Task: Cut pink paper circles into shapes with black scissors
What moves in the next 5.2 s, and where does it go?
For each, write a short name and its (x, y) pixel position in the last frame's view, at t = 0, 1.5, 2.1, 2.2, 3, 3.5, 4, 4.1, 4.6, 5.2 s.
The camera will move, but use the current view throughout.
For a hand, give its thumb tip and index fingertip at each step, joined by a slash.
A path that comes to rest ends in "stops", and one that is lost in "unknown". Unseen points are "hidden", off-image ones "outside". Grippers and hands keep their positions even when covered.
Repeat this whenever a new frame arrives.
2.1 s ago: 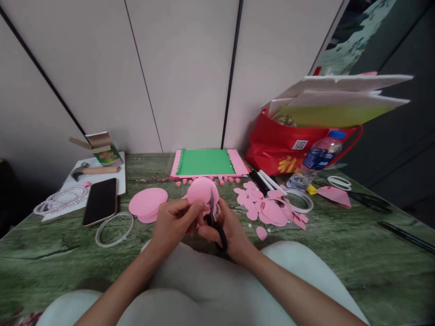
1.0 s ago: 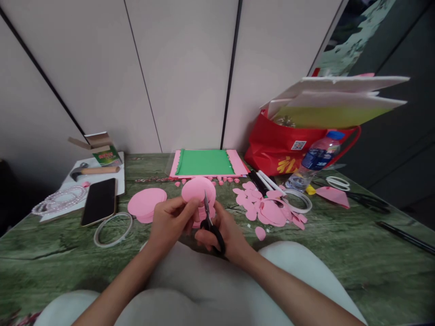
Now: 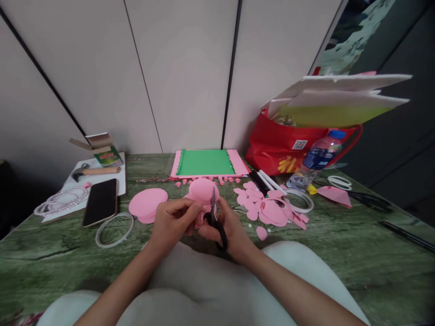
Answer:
left hand: (201, 203)/(199, 222) (198, 203)/(194, 217) (195, 199)/(194, 210) (194, 198)/(193, 208) (203, 204)/(200, 215) (205, 205)/(201, 214) (203, 203)/(197, 214) (203, 203)/(197, 214) (201, 201)/(196, 210) (198, 198)/(196, 209)
right hand: (196, 234)/(205, 200) (195, 236)/(204, 197) (195, 236)/(203, 198) (194, 237)/(202, 198) (195, 236)/(202, 206) (195, 236)/(203, 207) (195, 238)/(204, 206) (195, 237)/(204, 205) (193, 237)/(203, 203) (192, 236)/(201, 208)

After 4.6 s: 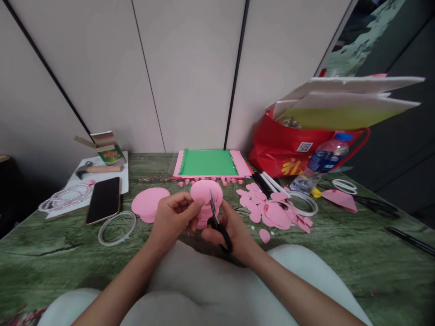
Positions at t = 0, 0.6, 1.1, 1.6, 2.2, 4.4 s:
spiral-cut pink paper circle: (206, 194) (204, 193) (207, 193) (209, 195) (208, 198) (202, 217)
left hand: (205, 201)/(200, 210) (202, 198)/(200, 209) (209, 205)/(203, 223) (210, 204)/(205, 223) (205, 201)/(201, 218) (203, 216)/(195, 222)

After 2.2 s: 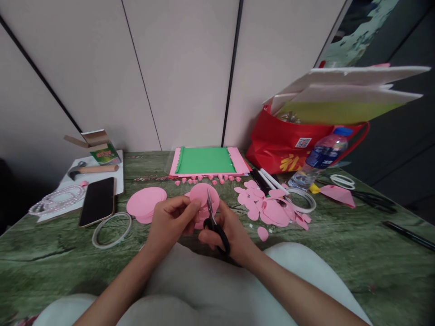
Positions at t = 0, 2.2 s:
spiral-cut pink paper circle: (203, 199) (198, 217)
left hand: (200, 202)/(196, 219) (199, 217)/(191, 223)

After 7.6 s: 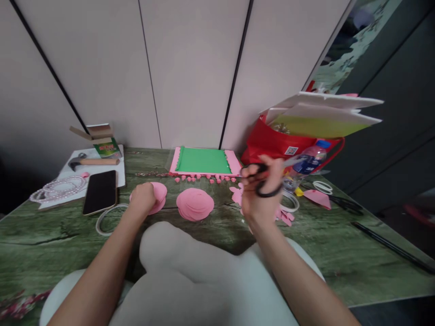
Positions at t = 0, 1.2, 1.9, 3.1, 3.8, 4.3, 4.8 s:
black-handled scissors: (268, 174) (198, 240) (229, 192) (214, 209) stops
pink paper circle: (152, 194) (165, 161) (206, 183) (193, 182) stops
left hand: (156, 201)/(151, 197) (162, 172)/(163, 170) (208, 198)/(205, 198) (203, 193)/(199, 208) (203, 193)/(200, 208) (203, 193)/(201, 207) (206, 196)/(202, 207)
right hand: (252, 164)/(239, 163) (185, 259)/(186, 238) (213, 190)/(218, 189) (202, 211)/(205, 211) (203, 211)/(206, 211) (201, 213)/(208, 212) (202, 215)/(204, 211)

